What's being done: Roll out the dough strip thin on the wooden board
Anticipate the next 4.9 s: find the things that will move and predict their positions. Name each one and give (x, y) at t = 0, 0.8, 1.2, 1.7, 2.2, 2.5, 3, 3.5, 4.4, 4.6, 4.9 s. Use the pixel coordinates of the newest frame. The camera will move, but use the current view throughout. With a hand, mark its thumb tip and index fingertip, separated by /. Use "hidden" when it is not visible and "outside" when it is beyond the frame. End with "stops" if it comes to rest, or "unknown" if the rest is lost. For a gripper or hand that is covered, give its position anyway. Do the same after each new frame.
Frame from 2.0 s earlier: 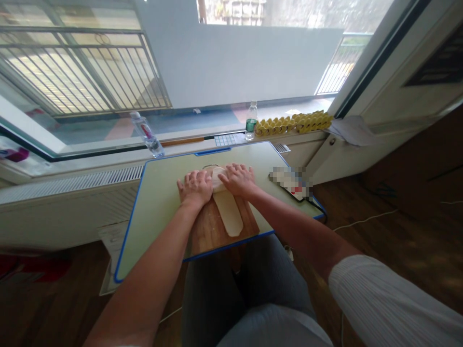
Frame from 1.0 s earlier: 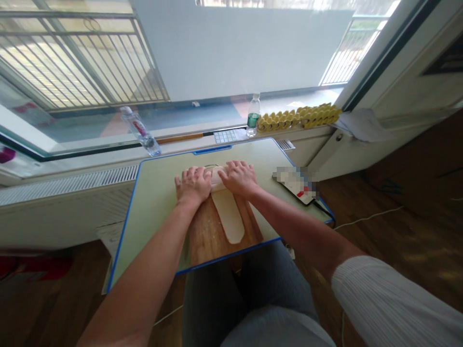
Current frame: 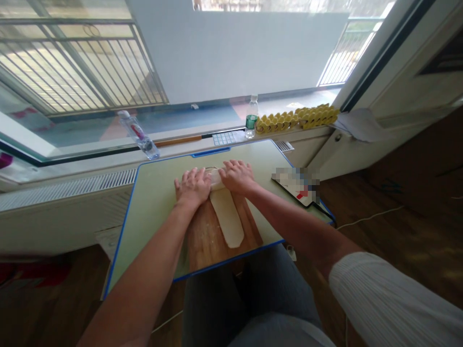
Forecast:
pale wooden rolling pin: (215, 186) (214, 184) (219, 190) (212, 183) (210, 182) (216, 183) (222, 187) (219, 176) (215, 185) (209, 189) (209, 192)
left hand: (209, 174)/(204, 169) (209, 171)/(205, 167) (213, 183)/(207, 175) (206, 174)/(201, 171) (204, 173)/(202, 171) (218, 183)/(210, 173) (213, 187)/(210, 178) (213, 163)/(210, 159) (207, 176)/(208, 168) (201, 185)/(202, 176) (203, 196)/(201, 188)
right hand: (221, 169)/(223, 164) (218, 162)/(223, 160) (224, 174)/(226, 166) (210, 160)/(214, 157) (203, 156)/(209, 155) (220, 164)/(223, 154) (233, 183)/(236, 174) (226, 164)/(228, 163) (216, 190)/(224, 173) (211, 202)/(219, 183) (217, 190)/(219, 180)

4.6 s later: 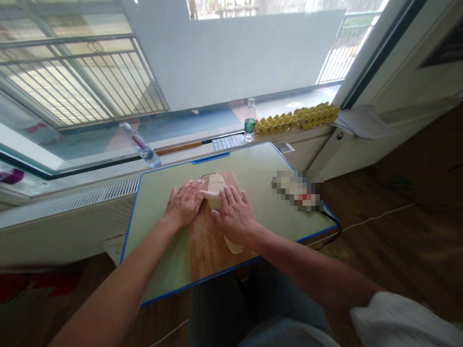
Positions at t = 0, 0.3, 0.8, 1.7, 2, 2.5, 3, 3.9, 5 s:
pale wooden rolling pin: (210, 196) (210, 199) (211, 191) (215, 191) (222, 199) (222, 206) (218, 197) (221, 201) (218, 194)
left hand: (202, 193)/(203, 182) (204, 204)/(202, 195) (202, 182)/(200, 176) (207, 186)/(203, 178) (217, 203)/(213, 192) (210, 199)/(207, 190) (209, 184)/(207, 177) (212, 192)/(209, 182) (210, 177)/(209, 173)
right hand: (212, 209)/(220, 190) (218, 197)/(220, 186) (214, 172)/(218, 162) (217, 174)/(223, 164) (229, 189)/(235, 178) (230, 194)/(230, 185) (223, 181)/(225, 170) (227, 190)/(230, 182) (225, 181)/(230, 174)

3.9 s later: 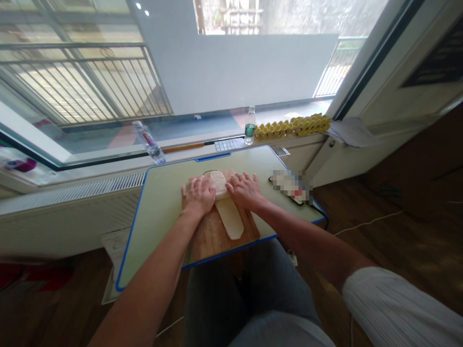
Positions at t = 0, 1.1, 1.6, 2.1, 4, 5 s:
pale wooden rolling pin: (221, 195) (219, 188) (219, 189) (222, 183) (214, 182) (216, 183)
left hand: (213, 185)/(211, 178) (212, 173)/(211, 170) (210, 176)/(208, 172) (217, 164)/(214, 160) (207, 171)/(203, 168) (210, 175)/(207, 173)

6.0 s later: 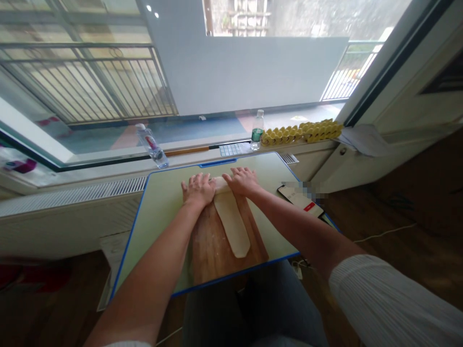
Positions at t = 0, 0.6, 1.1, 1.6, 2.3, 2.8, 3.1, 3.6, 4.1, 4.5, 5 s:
pale wooden rolling pin: (220, 189) (218, 182) (219, 185) (224, 200) (223, 194) (218, 183) (218, 183) (224, 195) (225, 197) (228, 197) (228, 195)
left hand: (214, 178)/(209, 175) (208, 161)/(205, 162) (213, 173)/(209, 169) (218, 200)/(213, 190) (217, 187)/(212, 181) (210, 164)/(208, 164) (211, 164)/(209, 166) (219, 193)/(214, 183) (245, 252)/(240, 234) (233, 248)/(234, 248) (242, 264)/(245, 265)

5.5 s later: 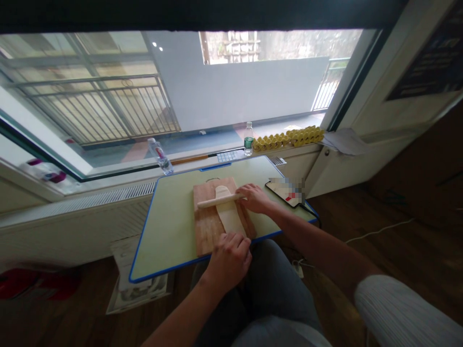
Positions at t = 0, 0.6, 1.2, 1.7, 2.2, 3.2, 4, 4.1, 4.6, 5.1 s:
pale wooden rolling pin: (220, 200) (220, 194) (218, 192) (218, 191) (220, 193) (220, 189) (220, 195) (220, 195) (219, 191) (217, 188)
left hand: (246, 249)/(249, 248) (212, 194)/(210, 189) (206, 183)/(206, 179) (207, 182)/(207, 180) (209, 186)/(209, 180) (213, 176)/(212, 173) (213, 188)/(210, 184) (213, 188)/(210, 184) (211, 182)/(209, 178) (208, 178)/(208, 175)
right hand: (238, 200)/(235, 194) (228, 194)/(229, 191) (224, 178)/(228, 174) (225, 180)/(230, 178) (227, 186)/(228, 185) (223, 176)/(229, 172) (223, 190)/(231, 181) (223, 189)/(231, 181) (221, 179)/(224, 173) (215, 173)/(222, 167)

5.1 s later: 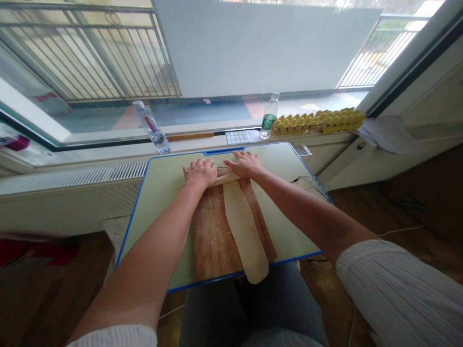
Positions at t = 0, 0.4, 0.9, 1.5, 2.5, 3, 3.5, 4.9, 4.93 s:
pale wooden rolling pin: (224, 178) (227, 183) (230, 188) (227, 177) (223, 182) (221, 184) (226, 174) (226, 195) (226, 193)
left hand: (215, 165)/(213, 160) (219, 171)/(215, 164) (221, 179)/(218, 172) (219, 160)/(216, 158) (214, 167)/(214, 165) (211, 171)/(212, 170) (216, 155)/(217, 157) (214, 179)/(213, 172) (214, 178)/(213, 170)
right hand: (224, 160)/(233, 152) (230, 169)/(238, 160) (240, 177)/(243, 170) (235, 161)/(237, 158) (229, 177)/(239, 169) (227, 182)/(236, 170) unknown

